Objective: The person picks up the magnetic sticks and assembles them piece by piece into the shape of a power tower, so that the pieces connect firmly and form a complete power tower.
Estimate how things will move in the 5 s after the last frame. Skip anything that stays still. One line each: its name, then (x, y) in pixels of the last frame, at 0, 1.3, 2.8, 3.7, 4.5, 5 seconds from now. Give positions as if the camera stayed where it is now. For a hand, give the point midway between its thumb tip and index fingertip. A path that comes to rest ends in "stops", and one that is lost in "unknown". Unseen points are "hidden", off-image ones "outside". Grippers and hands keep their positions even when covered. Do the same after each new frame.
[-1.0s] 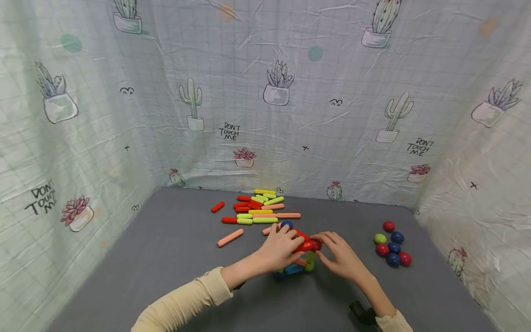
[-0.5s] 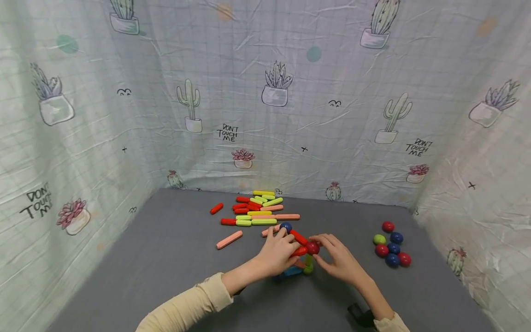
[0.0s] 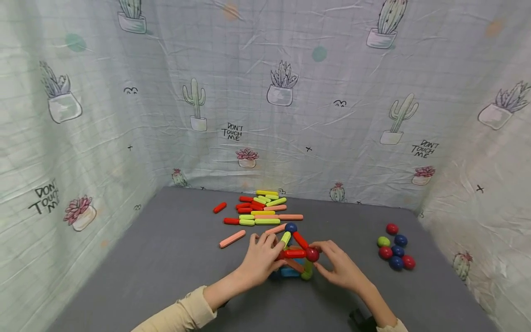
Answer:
short lime green stick: (246, 222) (246, 222) (250, 224) (301, 216) stops
left hand: (284, 258) (240, 218) (251, 224) (299, 218) (228, 208) (229, 207)

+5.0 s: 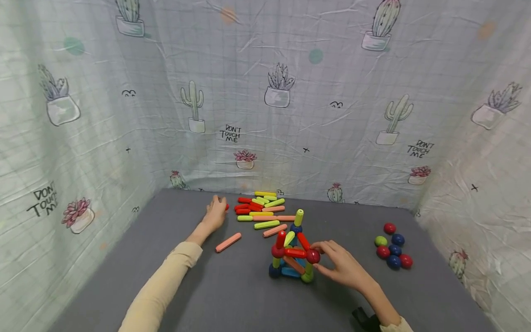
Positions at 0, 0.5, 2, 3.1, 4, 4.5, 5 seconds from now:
magnetic stick-and-ball tower: (294, 256) (295, 258) (293, 255) (299, 244) (296, 247) (299, 244) (299, 244)
short red stick: (280, 240) hidden (280, 238) (291, 211) stops
short lime green stick: (299, 218) (299, 218) (299, 217) (319, 227) stops
short red stick: (227, 207) (302, 236) (314, 244) (288, 233) stops
green ball: (380, 242) (380, 242) (380, 242) (378, 239) (291, 222) stops
red ball: (382, 252) (382, 252) (382, 252) (382, 252) (382, 252) (377, 244) (372, 237)
left hand: (227, 208) (300, 236) (282, 243) (284, 214) (292, 237) stops
right hand: (311, 260) (313, 259) (310, 259) (373, 239) (292, 224) (367, 238) (366, 239)

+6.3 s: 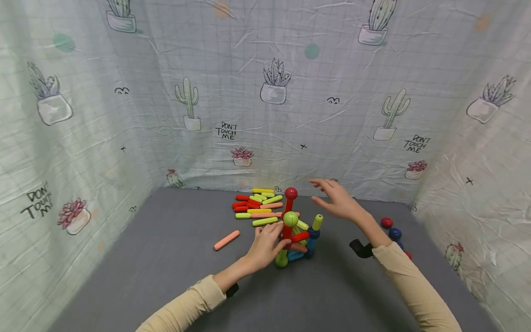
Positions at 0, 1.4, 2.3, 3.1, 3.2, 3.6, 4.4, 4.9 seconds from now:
red ball: (387, 223) (364, 210) (320, 211) stops
long pink stick: (227, 240) (227, 240) (227, 240) (233, 234) (232, 234) (266, 206) (289, 218) (303, 225)
left hand: (288, 235) (288, 236) (288, 236) (227, 239) (227, 237) (263, 214) (308, 227) (299, 227)
right hand: (312, 192) (360, 212) (317, 213) (314, 227) (314, 227) (314, 226) stops

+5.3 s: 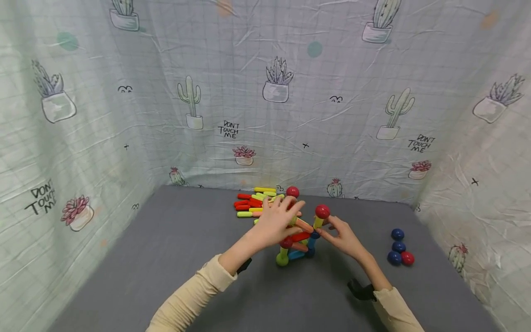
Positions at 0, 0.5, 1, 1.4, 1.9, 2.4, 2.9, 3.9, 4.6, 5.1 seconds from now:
short red stick: (294, 204) (296, 205) (317, 230) (317, 229) (321, 230) (321, 231) (321, 231) (321, 231) (321, 231) (303, 236)
short lime green stick: (319, 223) (320, 227) (282, 236) (283, 235) (285, 228) (285, 228) (285, 228) (285, 228) (285, 228) (279, 214)
green ball: (288, 216) (287, 216) (292, 198) (292, 197) (302, 195) (302, 195) (302, 195) (302, 195) (302, 195) (313, 201)
red ball: (292, 192) (297, 193) (321, 218) (321, 217) (326, 218) (325, 218) (325, 218) (325, 218) (325, 218) (305, 224)
red ball: (322, 211) (323, 215) (283, 222) (284, 221) (286, 215) (286, 215) (286, 215) (286, 215) (286, 215) (281, 202)
long pink stick: (304, 225) (304, 227) (290, 212) (290, 211) (296, 213) stops
long pink stick: (273, 227) (273, 227) (273, 227) (273, 227) (271, 216) (269, 206) (267, 196) (305, 229) (303, 228) (290, 222)
left hand: (298, 219) (282, 240) (281, 214) (276, 240) (282, 241) (272, 227) (259, 205) (299, 225) (285, 223) (276, 223)
right hand: (315, 226) (319, 239) (291, 258) (319, 245) (320, 243) (320, 242) (321, 241) (322, 230) (320, 237) (306, 251)

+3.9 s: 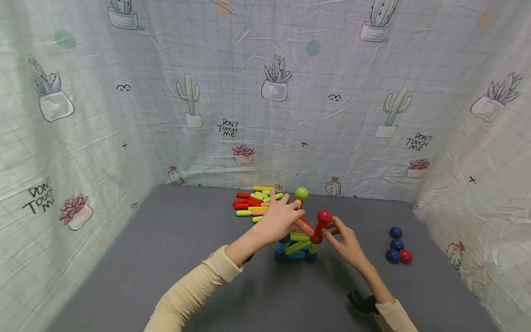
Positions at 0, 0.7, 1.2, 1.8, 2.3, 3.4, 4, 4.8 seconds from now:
short red stick: (319, 228) (319, 228) (303, 234) (285, 230) (285, 230) hidden hidden hidden
short lime green stick: (285, 226) (285, 226) (279, 212) hidden hidden hidden hidden hidden
green ball: (301, 194) (301, 194) (313, 199) (319, 208) stops
red ball: (324, 217) (324, 217) (304, 222) (286, 217) (286, 217) hidden hidden (289, 218)
red ball: (286, 213) (286, 213) (281, 199) (289, 193) stops
long pink stick: (304, 227) (303, 226) (290, 220) (284, 205) (284, 205) hidden hidden hidden
long lime green stick: (257, 219) (257, 219) (257, 219) (257, 219) (263, 219) (310, 226) (305, 224) (304, 225)
left hand: (298, 223) (285, 221) (275, 221) (258, 219) (258, 221) (301, 226) (303, 219) (293, 223)
right hand: (321, 227) (319, 234) (306, 248) (317, 232) (313, 228) stops

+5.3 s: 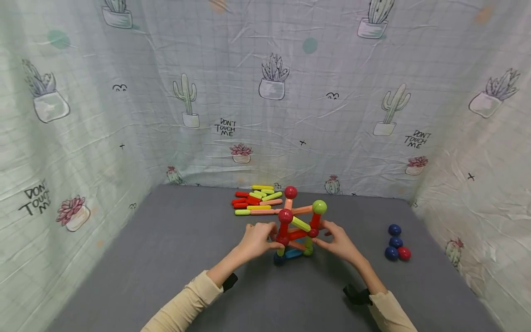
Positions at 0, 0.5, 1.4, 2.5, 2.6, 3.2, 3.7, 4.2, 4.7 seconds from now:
short red stick: (316, 220) (315, 234) (318, 230) (318, 230) (318, 230) (318, 230) (318, 230) (318, 230) (292, 232)
green ball: (319, 207) (320, 219) (323, 217) (323, 217) (323, 217) (324, 214) (322, 216) (322, 216) (295, 219)
red ball: (285, 216) (280, 213) (284, 216) (284, 216) (284, 216) (284, 216) (284, 216) (284, 212) (292, 193)
red ball: (290, 192) (300, 196) (299, 195) (299, 195) (299, 195) (299, 195) (299, 195) (302, 194) (322, 207)
long pink stick: (302, 210) (306, 218) (307, 216) (307, 216) (307, 216) hidden hidden hidden (308, 224)
long pink stick: (288, 204) (294, 208) (294, 208) (294, 208) (294, 208) hidden hidden (297, 204) (307, 210)
short lime green stick: (242, 212) (242, 212) (247, 213) (270, 195) (286, 200) (306, 214) (305, 215) (303, 214) (293, 205)
left hand: (279, 240) (275, 239) (242, 213) (267, 202) (281, 205) (302, 218) (297, 214) (279, 238) (282, 214)
right hand: (310, 233) (316, 245) (314, 243) (320, 230) (323, 223) (325, 217) (323, 220) (318, 242) (296, 249)

